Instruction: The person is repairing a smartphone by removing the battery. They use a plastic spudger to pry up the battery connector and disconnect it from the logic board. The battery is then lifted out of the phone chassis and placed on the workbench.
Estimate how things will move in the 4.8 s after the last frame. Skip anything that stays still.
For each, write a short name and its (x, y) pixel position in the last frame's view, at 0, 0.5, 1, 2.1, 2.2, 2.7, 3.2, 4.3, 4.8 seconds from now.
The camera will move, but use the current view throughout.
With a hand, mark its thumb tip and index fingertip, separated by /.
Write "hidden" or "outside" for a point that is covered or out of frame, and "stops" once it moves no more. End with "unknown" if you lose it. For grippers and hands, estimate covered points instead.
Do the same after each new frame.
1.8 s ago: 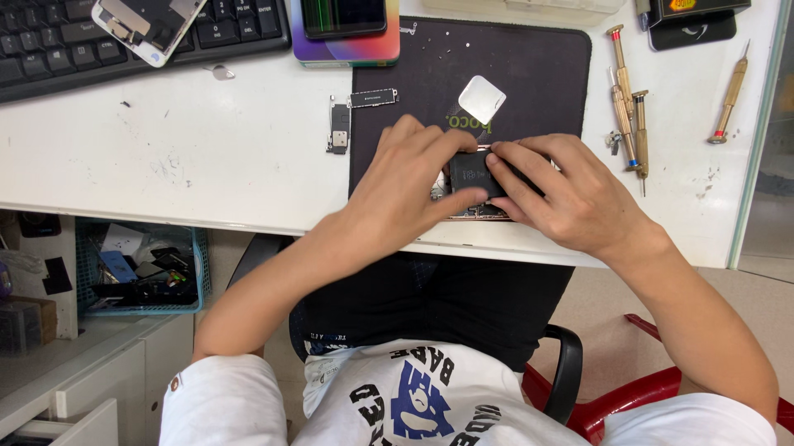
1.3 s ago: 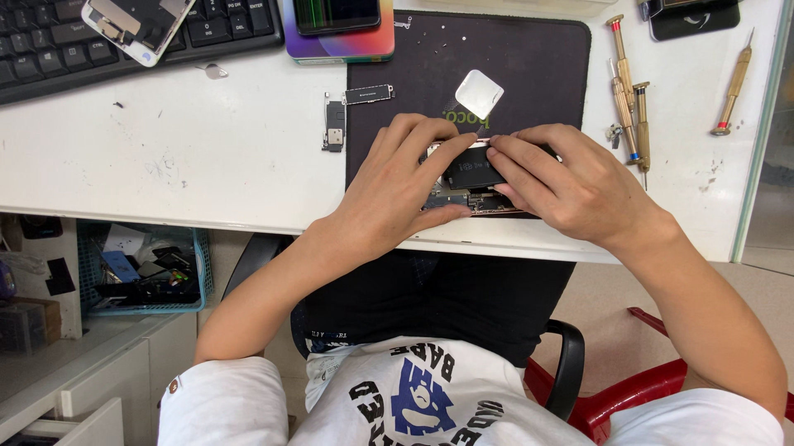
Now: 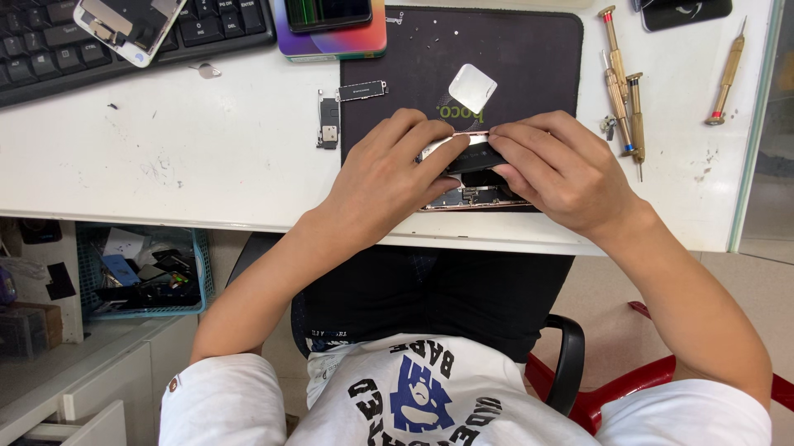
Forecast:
black phone battery: (481, 156) (484, 158) (491, 158) (509, 149) (516, 150) (626, 115) (608, 118) (546, 180) (542, 153)
open rose-gold phone chassis: (471, 178) (471, 178) (471, 178) (471, 178) (471, 178) (498, 181) (493, 176) (500, 155) (500, 155)
thin white adhesive strip: hidden hidden hidden hidden hidden (576, 95) (562, 97) (508, 209) (497, 209)
left hand: (453, 188)/(463, 138) (436, 169)/(449, 147) (436, 162)/(451, 142) (442, 163)/(452, 138) (456, 166)/(460, 125) (484, 227)/(486, 172) (483, 224)/(484, 172) (491, 214)/(500, 190) (485, 216)/(489, 195)
right hand: (490, 164)/(498, 138) (487, 170)/(491, 139) (492, 174)/(481, 125) (543, 144)/(527, 128) (555, 136)/(539, 125) (639, 135)/(638, 122) (618, 134)/(620, 128) (589, 169)/(611, 115) (512, 219)/(518, 211)

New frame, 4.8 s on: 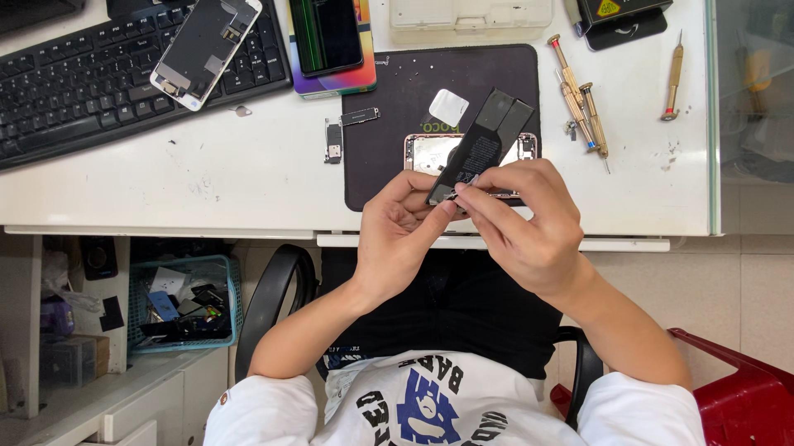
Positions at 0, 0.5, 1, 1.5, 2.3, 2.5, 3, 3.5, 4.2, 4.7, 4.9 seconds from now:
black phone battery: (480, 147) (460, 170) (446, 179) (412, 162) (277, 183) (271, 176) (359, 165) (322, 165) (214, 166) (210, 153) (210, 153)
open rose-gold phone chassis: (471, 166) (471, 166) (471, 166) (471, 166) (471, 166) (471, 166) (471, 166) (471, 166) (489, 189) (477, 140) (488, 138)
thin white adhesive strip: (454, 195) (445, 223) (451, 231) (469, 373) hidden hidden hidden hidden hidden hidden hidden
left hand: (448, 204)/(451, 189) (436, 194)/(452, 186) (437, 196)/(443, 190) (406, 178)/(412, 162) (287, 187)/(282, 169) (277, 176)/(271, 154) (367, 182)/(370, 160) (333, 177)/(332, 158) (228, 196)/(213, 169) (458, 217)/(452, 181) (449, 203)/(446, 176)
right hand: (467, 202)/(461, 186) (459, 217)/(462, 208) (454, 266)/(460, 260) (483, 378)/(485, 366) (610, 168)/(615, 150) (584, 165)/(579, 148) (606, 163)/(597, 141) (587, 167)/(585, 147) (526, 195)/(485, 143) (514, 156)/(518, 115) (524, 143)/(527, 106)

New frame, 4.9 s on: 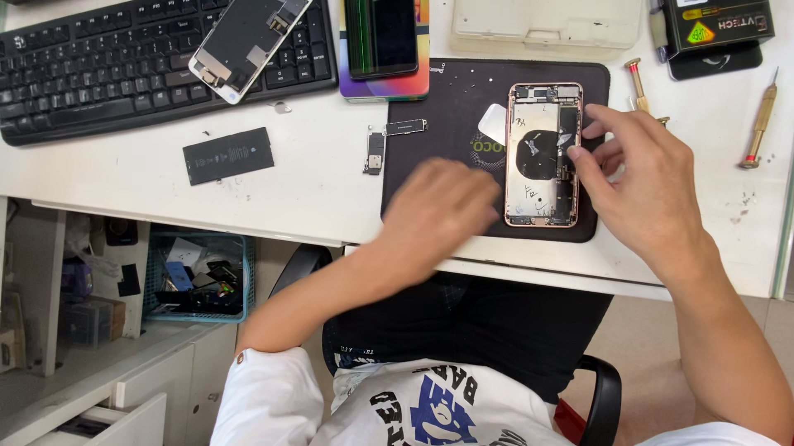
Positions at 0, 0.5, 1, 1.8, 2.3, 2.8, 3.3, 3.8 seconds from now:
open rose-gold phone chassis: (543, 155) (526, 157) stops
small black bar-shaped vibration motor: (406, 126) (405, 128) (449, 163) (513, 216) (510, 219) stops
left hand: (484, 217)/(484, 187) (405, 142)/(398, 126) (503, 232)/(509, 202) (482, 241)/(488, 217) (480, 245)/(496, 219) (475, 251)/(490, 222) (480, 245)/(494, 223) (480, 247)/(494, 222)
right hand: (577, 153)/(586, 111) (585, 168)/(591, 131) (513, 235)/(521, 211) (527, 234)/(527, 213) (529, 240)/(524, 219) (541, 242)/(536, 230) stops

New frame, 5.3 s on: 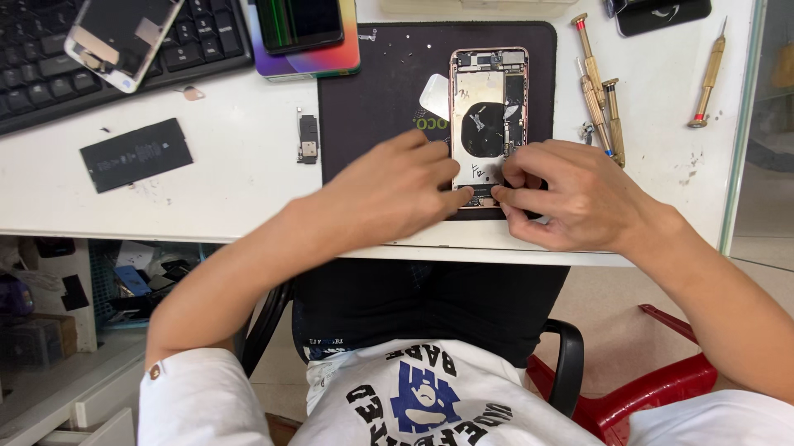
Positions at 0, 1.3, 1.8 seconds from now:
small black bar-shaped vibration motor: (479, 191) hidden (498, 184)
left hand: (440, 205)/(460, 192) (472, 221)/(465, 201) (446, 184)/(441, 168)
right hand: (505, 202)/(506, 196) (613, 113)/(611, 88) (662, 99)/(662, 80)

